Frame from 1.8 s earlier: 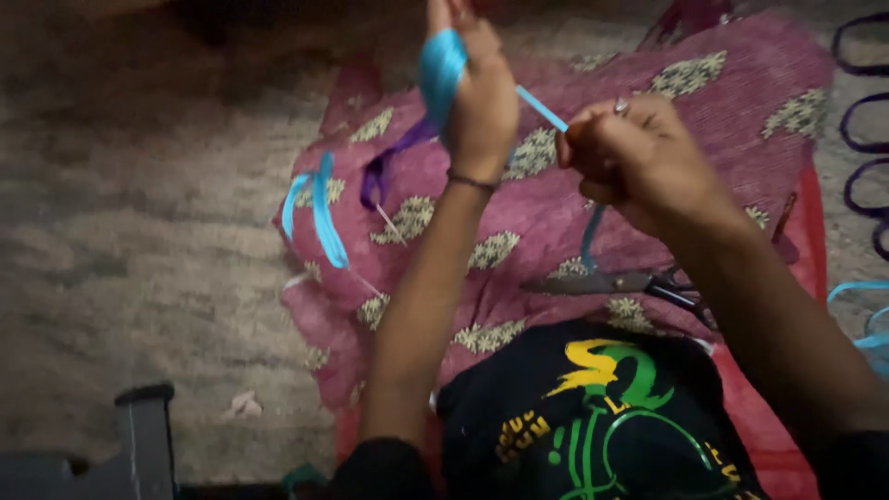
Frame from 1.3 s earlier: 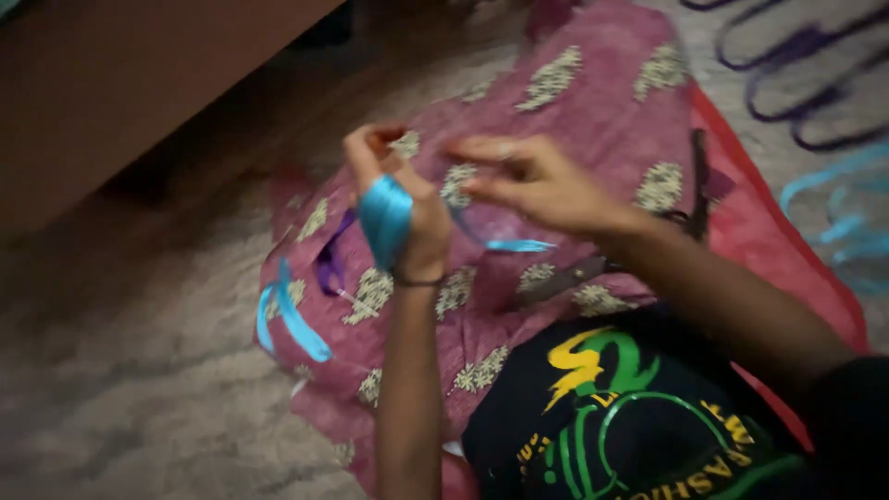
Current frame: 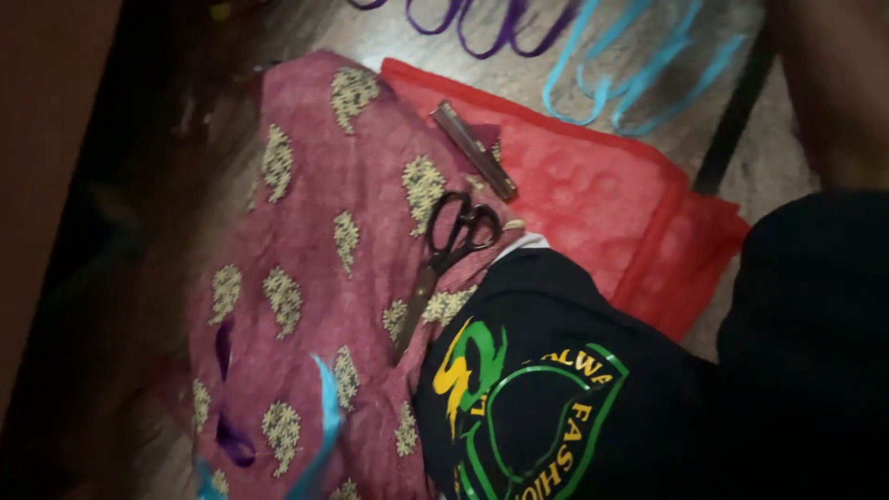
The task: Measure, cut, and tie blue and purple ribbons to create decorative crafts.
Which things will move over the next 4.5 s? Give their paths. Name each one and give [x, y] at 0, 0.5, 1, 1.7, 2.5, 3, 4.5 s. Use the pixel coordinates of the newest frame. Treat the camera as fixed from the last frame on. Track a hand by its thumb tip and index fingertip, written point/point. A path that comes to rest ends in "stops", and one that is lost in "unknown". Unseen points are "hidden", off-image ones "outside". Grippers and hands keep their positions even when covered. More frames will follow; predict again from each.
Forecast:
long looped light blue thread: [632, 62] [694, 77] [692, 78] [557, 203] stops

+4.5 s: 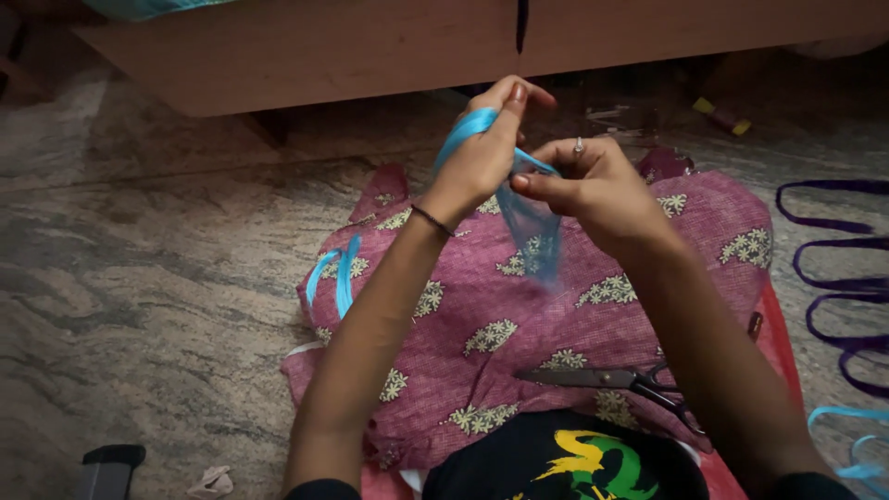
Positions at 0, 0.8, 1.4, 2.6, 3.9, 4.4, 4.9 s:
light blue thread skein: [469, 128] [468, 129] [453, 126] [441, 152] [416, 140] [414, 149] [459, 129]
left hand: [517, 84]/[543, 103] [519, 92]/[540, 122] [497, 78]/[529, 103] [490, 106]/[512, 85] [441, 77]/[450, 64] [432, 77]/[450, 80] [491, 62]/[510, 76]
right hand: [523, 186]/[515, 171] [530, 178]/[526, 177] [557, 188]/[543, 191] [582, 339]/[558, 323] [574, 216]/[564, 222] [578, 254]/[570, 247] [529, 158]/[517, 124]

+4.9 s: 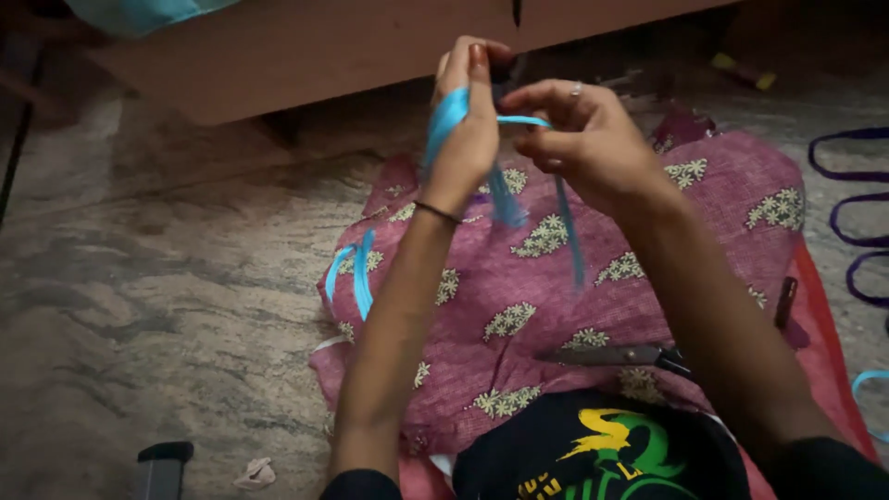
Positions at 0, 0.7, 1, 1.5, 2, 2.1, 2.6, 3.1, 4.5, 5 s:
light blue thread skein: [447, 118] [438, 80] [437, 83] [440, 83] [436, 88] [426, 89] [416, 101] [473, 148] [472, 266] [426, 200]
long looped light blue thread: [871, 403] [871, 403] [871, 403] [871, 403] [871, 403] [871, 403] [871, 403] [871, 403] outside outside
left hand: [473, 45]/[497, 57] [477, 18]/[509, 43] [478, 24]/[509, 48] [481, 26]/[511, 54] [473, 32]/[502, 56] [465, 33]/[499, 51] [466, 33]/[492, 53] [521, 117]/[531, 91] [408, 229]/[419, 228] [421, 236]/[457, 234]
right hand: [521, 143]/[508, 108] [507, 133]/[512, 124] [524, 108]/[521, 102] [500, 131]/[500, 122] [514, 134]/[505, 133] [523, 143]/[512, 145] [591, 302]/[578, 301] [542, 186]/[529, 187] outside [809, 308]/[814, 311]

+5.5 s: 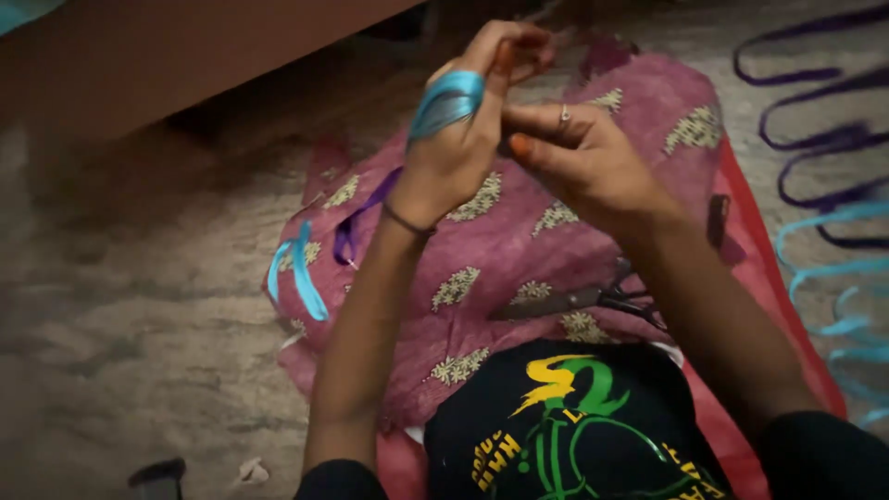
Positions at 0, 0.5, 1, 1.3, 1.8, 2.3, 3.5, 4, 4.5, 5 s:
light blue thread skein: [449, 101] [346, 107] [326, 95] [319, 89] [316, 87] [313, 95] [248, 83] [261, 121] [268, 146] [337, 136]
left hand: [507, 51]/[539, 42] [375, 60]/[433, 49] [352, 50]/[418, 46] [342, 40]/[401, 34] [341, 39]/[388, 32] [328, 41]/[377, 36] [301, 52]/[306, 25] [273, 62]/[293, 28] [232, 90]/[272, 87] [336, 78]/[373, 73]
right hand: [518, 141]/[496, 116] [425, 152]/[405, 134] [430, 159]/[424, 151] [434, 156]/[427, 150] [435, 145]/[429, 139] [435, 133]/[424, 133] [509, 204]/[506, 198] [455, 167]/[452, 175] [548, 194]/[544, 190] [438, 161]/[427, 165]

